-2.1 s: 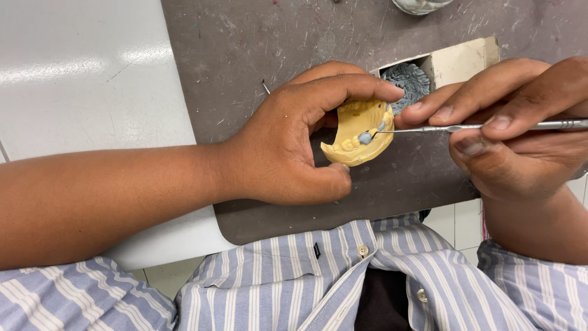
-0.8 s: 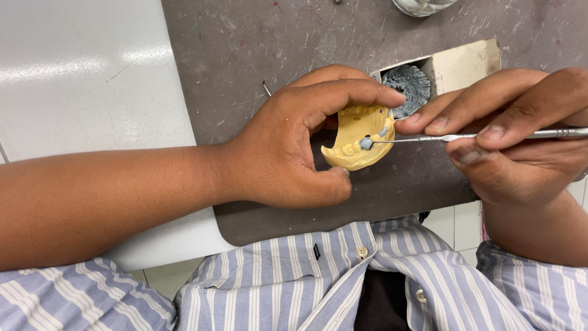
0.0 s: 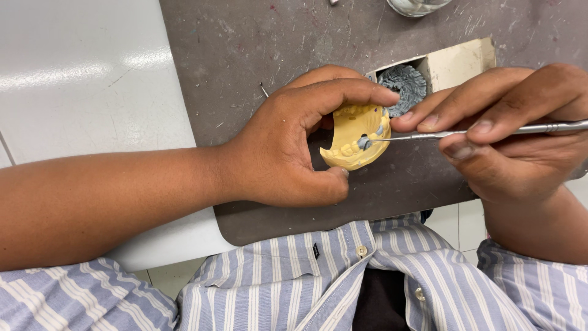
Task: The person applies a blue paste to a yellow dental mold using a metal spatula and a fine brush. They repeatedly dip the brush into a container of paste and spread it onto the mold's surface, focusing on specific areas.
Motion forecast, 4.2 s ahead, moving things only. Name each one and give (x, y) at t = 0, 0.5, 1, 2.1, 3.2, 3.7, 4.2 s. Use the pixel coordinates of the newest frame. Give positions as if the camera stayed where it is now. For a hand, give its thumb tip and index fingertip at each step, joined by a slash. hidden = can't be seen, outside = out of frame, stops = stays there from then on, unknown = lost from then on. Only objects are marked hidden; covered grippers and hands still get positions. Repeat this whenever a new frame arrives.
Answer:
yellow upper dental cast with grey wax: (357, 138) (349, 118) (360, 106) (361, 55) (275, 22) (259, 2) hidden
thin metal probe with hooked tip: (492, 131) (585, 45) (492, 42) (505, 63) stops
left hand: (338, 177)/(386, 103) (362, 183)/(383, 104) (393, 205)/(414, 140) (396, 204)/(485, 135) (312, 151)/(278, 84) (274, 122)/(215, 27) (208, 248)/(325, 76)
right hand: (457, 136)/(480, 120) (560, 48)/(580, 28) (528, 116)/(522, 70) outside (276, 114)/(354, 129) unknown

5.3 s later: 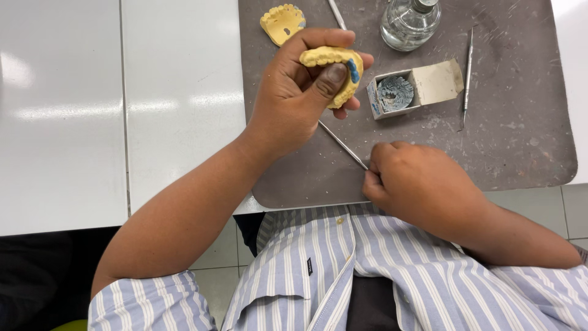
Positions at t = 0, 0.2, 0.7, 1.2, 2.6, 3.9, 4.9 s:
yellow lower dental cast with blue wax: (338, 70) (342, 79) (346, 79) (373, 84) (413, 141) (390, 99) (395, 134)
metal wax carving spatula: (342, 144) (346, 148) (392, 160) (552, 153) (516, 173) (474, 135) (510, 171)
left hand: (340, 72)/(346, 46) (339, 81)/(349, 48) (345, 75)/(340, 54) (379, 97)/(360, 73) (411, 158)/(413, 129) (399, 130)/(398, 75) (413, 173)/(407, 117)
right hand: (373, 174)/(388, 173) (371, 180)/(381, 171) (428, 201)/(416, 180) (524, 165)/(544, 131) (434, 153)/(472, 163) (435, 124)/(459, 146) (531, 170)/(502, 149)

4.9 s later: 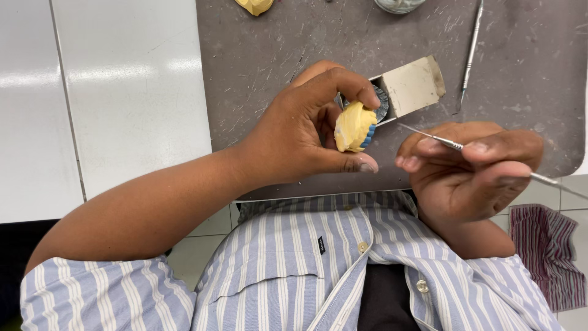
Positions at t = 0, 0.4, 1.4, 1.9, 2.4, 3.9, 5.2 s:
yellow lower dental cast with blue wax: (355, 127) (343, 117) (356, 122) (352, 127) (349, 126) (355, 136) (338, 118)
metal wax carving spatula: (492, 161) (452, 159) (431, 186) (414, 187) (405, 183) (409, 189) (497, 152)
left hand: (373, 172)/(369, 107) (376, 168)/(357, 102) (380, 141)/(384, 112) (372, 142)/(370, 118) (373, 140)/(369, 113) (379, 142)/(369, 118) (362, 140)/(351, 104)
right hand: (502, 177)/(475, 148) (410, 143)/(420, 128) (384, 170)/(400, 155) (383, 174)/(384, 156) (375, 165)/(382, 153) (388, 164)/(384, 143) (426, 117)/(445, 103)

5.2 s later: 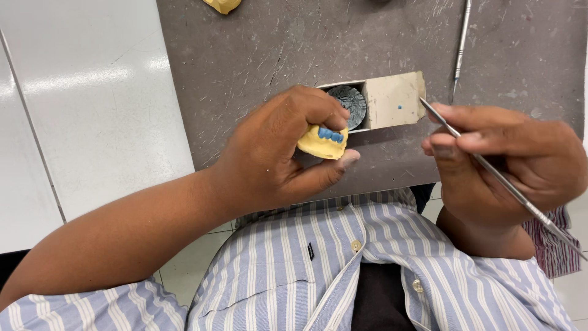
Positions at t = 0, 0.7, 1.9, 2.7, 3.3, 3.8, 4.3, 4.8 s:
yellow lower dental cast with blue wax: (323, 142) (335, 149) (344, 162) (340, 164) (342, 170) (344, 169) (337, 156) (326, 149)
metal wax carving spatula: (501, 177) (416, 202) (404, 212) (412, 216) (405, 217) (405, 217) (445, 201) (474, 192)
left hand: (352, 163)/(337, 126) (358, 170)/(353, 133) (372, 184)/(364, 150) (368, 190)/(360, 148) (371, 185)/(359, 158) (374, 184)/(362, 156) (366, 189)/(344, 143) (360, 195)/(337, 134)
right hand: (420, 136)/(441, 121) (372, 189)/(390, 177) (369, 192)/(382, 188) (373, 202)/(382, 189) (364, 191)/(378, 186) (367, 190)/(382, 187) (401, 175)/(403, 167) (413, 146)/(435, 155)

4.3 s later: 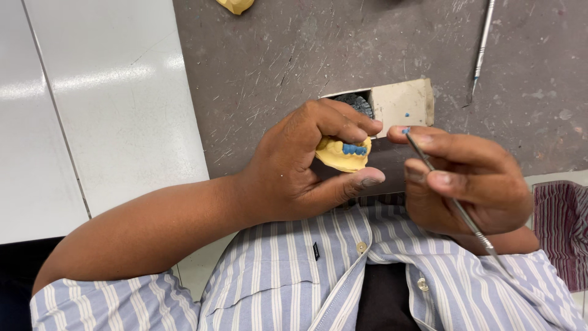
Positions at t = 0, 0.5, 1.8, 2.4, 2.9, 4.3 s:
yellow lower dental cast with blue wax: (344, 154) (332, 146) (313, 140) (311, 127) (308, 140) (295, 137)
metal wax carving spatula: (457, 202) (489, 194) (443, 157) (413, 184) (395, 199) (374, 182)
left hand: (373, 188)/(351, 141) (366, 194)/(343, 132) (298, 112)/(320, 97) (279, 79)/(344, 105) (273, 112)/(333, 124) (256, 128)/(313, 126)
right hand: (411, 174)/(413, 167) (425, 145)/(447, 155) (368, 133)/(397, 113) (343, 159)/(350, 152) (354, 170)/(363, 161) (323, 155)/(354, 160)

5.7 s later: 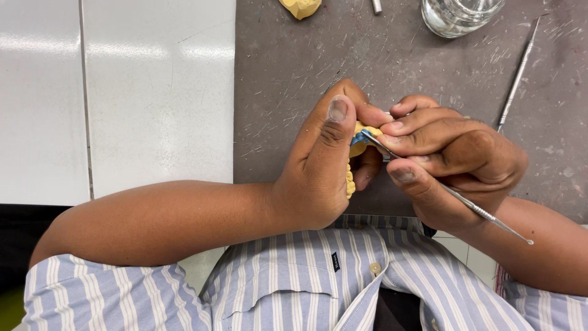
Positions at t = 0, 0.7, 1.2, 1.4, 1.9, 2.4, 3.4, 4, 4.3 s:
yellow lower dental cast with blue wax: (359, 144) (354, 149) (351, 128) (357, 141) (390, 157) (344, 103) (400, 146) (391, 160) (372, 163)
metal wax carving spatula: (446, 188) (435, 189) (521, 127) (503, 162) (457, 172) (447, 158) (519, 216) (489, 234) (468, 238)
left hand: (335, 108)/(377, 139) (334, 103)/(375, 141) (335, 89)/(370, 111) (349, 112)/(382, 121) (388, 144)/(410, 139) (314, 85)/(353, 92) (380, 134)/(418, 115) (400, 184)/(419, 126) (397, 174)/(410, 134)
right hand: (400, 168)/(426, 172) (392, 174)/(418, 173) (456, 154)/(480, 134) (419, 170)/(448, 139) (395, 151)/(419, 143) (415, 145)/(420, 139) (457, 177)/(493, 161) (431, 208)/(451, 201) (413, 211)/(435, 208)

